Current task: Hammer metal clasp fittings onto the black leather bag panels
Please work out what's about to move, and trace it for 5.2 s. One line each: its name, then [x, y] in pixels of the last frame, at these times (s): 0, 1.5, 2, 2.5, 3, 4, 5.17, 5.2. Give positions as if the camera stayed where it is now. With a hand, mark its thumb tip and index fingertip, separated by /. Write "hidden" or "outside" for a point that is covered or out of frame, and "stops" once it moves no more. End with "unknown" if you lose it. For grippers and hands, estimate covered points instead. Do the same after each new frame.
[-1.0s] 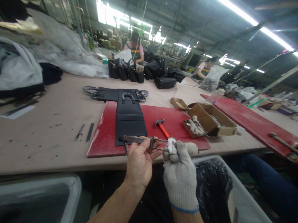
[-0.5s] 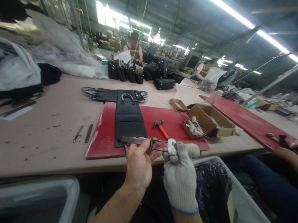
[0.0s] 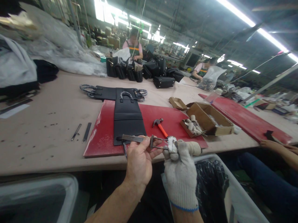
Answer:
two-pronged flat metal tool: [138, 139] [134, 142] [139, 162] [140, 160] [139, 158] [124, 155] [128, 161] [128, 161]
pronged awl with cloth-wrapped handle: [183, 147] [175, 148] [173, 149] [171, 148] [170, 147] [163, 151] [153, 153] [153, 153]
left hand: [150, 136]/[146, 138] [145, 139]/[142, 140] [159, 151]/[154, 159] [162, 154]/[158, 157] [160, 153]/[156, 154] [143, 150]/[140, 150] [147, 159]/[144, 158] [146, 159]/[145, 158]
right hand: [183, 139]/[179, 150] [176, 146]/[177, 151] [177, 151]/[176, 148] [174, 150]/[172, 147] [172, 148]/[173, 150] [172, 149]/[167, 138] [159, 142]/[156, 150] [158, 142]/[156, 150]

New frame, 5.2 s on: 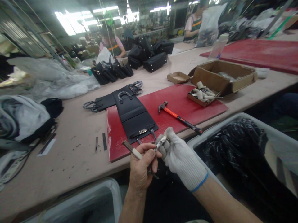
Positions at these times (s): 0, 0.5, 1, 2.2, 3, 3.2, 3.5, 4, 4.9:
two-pronged flat metal tool: [138, 155] [138, 154] [138, 154] [118, 138] [125, 120] [124, 119] [123, 120] stops
pronged awl with cloth-wrapped handle: [164, 139] [164, 139] [163, 138] [153, 124] [147, 108] [147, 108] [146, 109] [145, 110] [143, 110]
left hand: [154, 148]/[155, 147] [154, 147]/[155, 147] [155, 145]/[154, 147] [124, 132]/[122, 131] [130, 114]/[127, 116] [130, 114]/[127, 117] [129, 116]/[124, 116] [127, 116]/[123, 117] [125, 117]/[122, 117]
right hand: [166, 127]/[166, 135] [166, 131]/[165, 136] [165, 132]/[164, 138] [149, 115]/[157, 121] [145, 103]/[149, 108] [145, 105]/[148, 109] [142, 109]/[147, 111] [141, 110]/[144, 111] [139, 111]/[140, 111]

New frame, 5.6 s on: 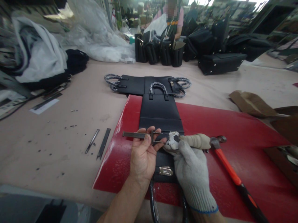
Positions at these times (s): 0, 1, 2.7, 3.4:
pronged awl with cloth-wrapped handle: [186, 141] [186, 141] [192, 146] [215, 174]
right hand: [179, 138]/[178, 139] [178, 139]/[176, 137] [192, 144]/[192, 143] [207, 177]/[206, 172]

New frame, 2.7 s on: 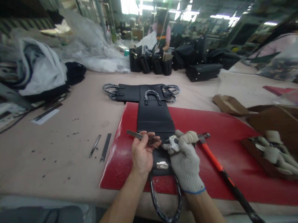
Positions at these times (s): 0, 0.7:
pronged awl with cloth-wrapped handle: [182, 140] [201, 162]
right hand: [181, 138]/[182, 138] [195, 165]/[196, 162]

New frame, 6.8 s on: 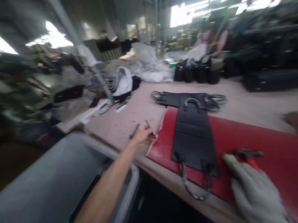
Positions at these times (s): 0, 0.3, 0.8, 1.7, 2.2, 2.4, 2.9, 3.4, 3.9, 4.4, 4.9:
pronged awl with cloth-wrapped handle: [230, 161] [230, 161] [230, 161] [230, 161] [230, 161] [230, 161] [230, 161] [230, 161] [230, 161] [230, 161] [239, 150]
claw hammer with orange and black handle: [254, 165] [254, 165] [254, 165] [254, 165] [279, 189] [278, 201] outside outside [265, 189] [297, 200] outside
flat dark metal chisel punch: [150, 128] [173, 135] [179, 149] [183, 154] [185, 154] [188, 155] [191, 155] [194, 154] [193, 156] [190, 155] [190, 155]
left hand: [151, 125]/[150, 130] [179, 137]/[173, 132] [186, 151]/[187, 149] [190, 155]/[192, 154] [191, 155]/[194, 155] [193, 156]/[196, 156] stops
right hand: [225, 172]/[221, 156] [223, 179]/[212, 163] [223, 178]/[212, 163] [225, 179]/[214, 163] [261, 186]/[261, 174] [270, 197]/[274, 188] [294, 182]/[288, 190] [279, 182]/[263, 181] [260, 181]/[257, 190] [276, 183]/[283, 180] [234, 154]/[237, 151]

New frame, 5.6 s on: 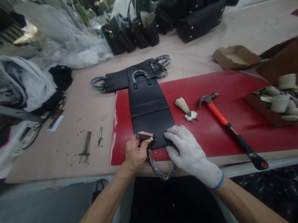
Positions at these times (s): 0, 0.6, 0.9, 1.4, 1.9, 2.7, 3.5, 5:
claw hammer with orange and black handle: [228, 125] [228, 125] [228, 125] [228, 125] [225, 125] [221, 144] [243, 131] [246, 134]
flat dark metal chisel punch: [144, 137] [147, 138] [147, 137] [151, 136] [153, 135] [157, 134] [156, 134] [113, 123]
left hand: [148, 139]/[150, 136] [151, 137]/[153, 135] [151, 137]/[154, 135] [154, 137]/[157, 135] [156, 138]/[159, 136] [157, 138]/[160, 135] [157, 138]/[160, 136] [113, 127]/[112, 125]
right hand: [171, 145]/[165, 137] [170, 144]/[165, 136] [170, 144]/[165, 136] [171, 145]/[165, 137] [224, 128]/[227, 120] [218, 149]/[222, 156] [237, 134]/[238, 136] [188, 117]/[190, 114]

